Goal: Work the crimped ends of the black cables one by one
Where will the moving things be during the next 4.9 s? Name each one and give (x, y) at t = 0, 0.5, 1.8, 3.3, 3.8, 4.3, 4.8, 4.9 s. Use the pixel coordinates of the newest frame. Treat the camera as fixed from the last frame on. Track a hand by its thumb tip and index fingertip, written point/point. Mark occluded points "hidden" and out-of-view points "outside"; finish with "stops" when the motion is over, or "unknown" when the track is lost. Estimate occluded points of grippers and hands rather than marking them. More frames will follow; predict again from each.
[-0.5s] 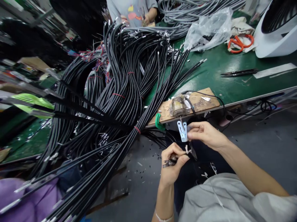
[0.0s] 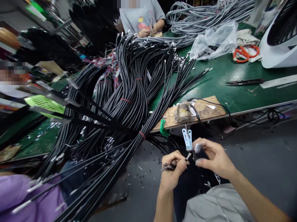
bunch of black cables: (172, 165) (174, 169) (174, 161) (179, 174) (186, 170) (184, 174) (180, 173) (176, 172)
left hand: (186, 160)/(187, 165) (185, 159)/(188, 174) (188, 156)/(189, 158) (190, 164)/(192, 170) (196, 160)/(195, 168) (192, 160)/(196, 171) (190, 161)/(190, 170) (191, 163)/(191, 168)
right hand: (191, 157)/(195, 153) (190, 162)/(189, 162) (195, 128)/(185, 141) (197, 154)/(194, 154) (202, 157)/(200, 153) (199, 152)/(196, 147) (192, 155)/(194, 161) (189, 156)/(193, 160)

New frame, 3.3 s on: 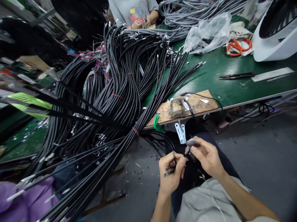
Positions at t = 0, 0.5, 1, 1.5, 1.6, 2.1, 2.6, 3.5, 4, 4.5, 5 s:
bunch of black cables: (173, 168) (180, 163) (178, 168) (174, 166) (170, 166) (167, 161) (169, 153) (176, 165) (172, 164) (174, 164) (171, 161)
left hand: (184, 158)/(186, 164) (190, 154)/(189, 162) (186, 154)/(190, 164) (184, 155)/(184, 163) (184, 157)/(185, 161) (182, 158)/(177, 158) (184, 149)/(182, 151) (187, 153)/(186, 157) (183, 152)/(186, 165) (187, 156)/(184, 164) (187, 156)/(184, 159)
right hand: (190, 148)/(188, 148) (196, 150)/(194, 147) (193, 146)/(190, 141) (186, 149)/(188, 155) (182, 150)/(186, 153) (181, 125)/(186, 135) (184, 121)/(177, 133) (188, 145)/(188, 152) (188, 145)/(184, 147) (185, 150)/(187, 154) (183, 142)/(188, 143)

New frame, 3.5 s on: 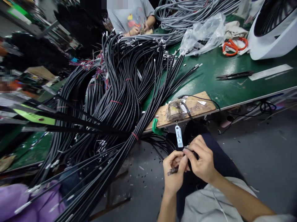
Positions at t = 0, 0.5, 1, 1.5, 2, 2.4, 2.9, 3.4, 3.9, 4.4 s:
bunch of black cables: (175, 168) (171, 168) (173, 168) (170, 165) (167, 160) (166, 164) (174, 162) (174, 169) (172, 165) (172, 166)
left hand: (186, 156)/(186, 160) (182, 155)/(186, 168) (187, 159)/(184, 167) (187, 159)/(184, 162) (182, 153)/(180, 154) (179, 158)/(181, 159) (191, 158)/(187, 161) (185, 159)/(184, 160) (181, 157)/(183, 171) (186, 159)/(187, 163)
right hand: (187, 148)/(187, 156) (186, 148)/(183, 150) (184, 154)/(186, 158) (181, 146)/(187, 146) (179, 126)/(174, 137) (189, 129)/(183, 138) (176, 164)/(177, 159) (186, 151)/(185, 157) (185, 152)/(181, 153) (185, 154)/(187, 158)

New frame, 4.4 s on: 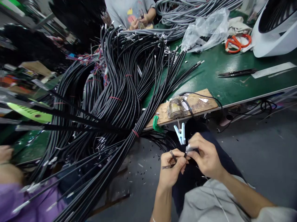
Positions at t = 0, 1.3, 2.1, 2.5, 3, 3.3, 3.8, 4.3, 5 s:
bunch of black cables: (173, 163) (170, 164) (168, 158) (180, 157) (176, 167) (175, 168) (176, 170) (173, 162) (168, 157)
left hand: (187, 157)/(188, 160) (188, 160)/(186, 164) (182, 150)/(182, 155) (196, 155)/(191, 158) (186, 152)/(186, 157) (186, 155)/(188, 166) (188, 160)/(187, 166) (190, 158)/(187, 161) (183, 148)/(183, 151)
right hand: (187, 152)/(189, 155) (186, 155)/(190, 161) (188, 122)/(180, 133) (185, 158)/(185, 156) (186, 146)/(184, 153) (187, 147)/(185, 154) (186, 149)/(190, 155) (188, 156)/(192, 155) (184, 123)/(176, 136)

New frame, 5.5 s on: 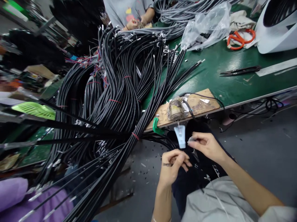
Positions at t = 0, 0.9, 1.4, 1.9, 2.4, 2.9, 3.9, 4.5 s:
bunch of black cables: (170, 164) (178, 167) (185, 171) (184, 168) (178, 168) (176, 167) (170, 159) (170, 166)
left hand: (186, 154)/(189, 162) (186, 157)/(190, 166) (196, 161)/(197, 169) (192, 156)/(192, 160) (184, 155)/(188, 171) (191, 167)/(191, 173) (183, 150)/(185, 155) (180, 158)/(182, 166)
right hand: (187, 145)/(189, 147) (187, 150)/(187, 152) (186, 147)/(188, 144) (191, 150)/(192, 153) (189, 156)/(186, 156) (191, 164)/(191, 165) (183, 124)/(176, 137) (184, 159)/(183, 162)

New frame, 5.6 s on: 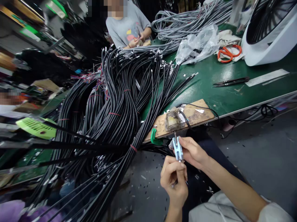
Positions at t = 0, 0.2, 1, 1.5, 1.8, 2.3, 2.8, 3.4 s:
bunch of black cables: (175, 179) (177, 180) (186, 173) (187, 174) (189, 175) (185, 174) (187, 183) (170, 179)
left hand: (181, 164)/(185, 167) (181, 167)/(185, 170) (192, 169)/(190, 172) (187, 170)/(191, 184) (188, 175)/(191, 191) (186, 170)/(184, 179) (189, 180)/(190, 197) (180, 175)/(179, 180)
right hand: (178, 138)/(173, 149) (184, 136)/(178, 146) (190, 158)/(194, 168) (191, 162)/(189, 166) (189, 170)/(191, 172) (194, 176)/(189, 177) (187, 190)/(193, 197) (179, 142)/(183, 153)

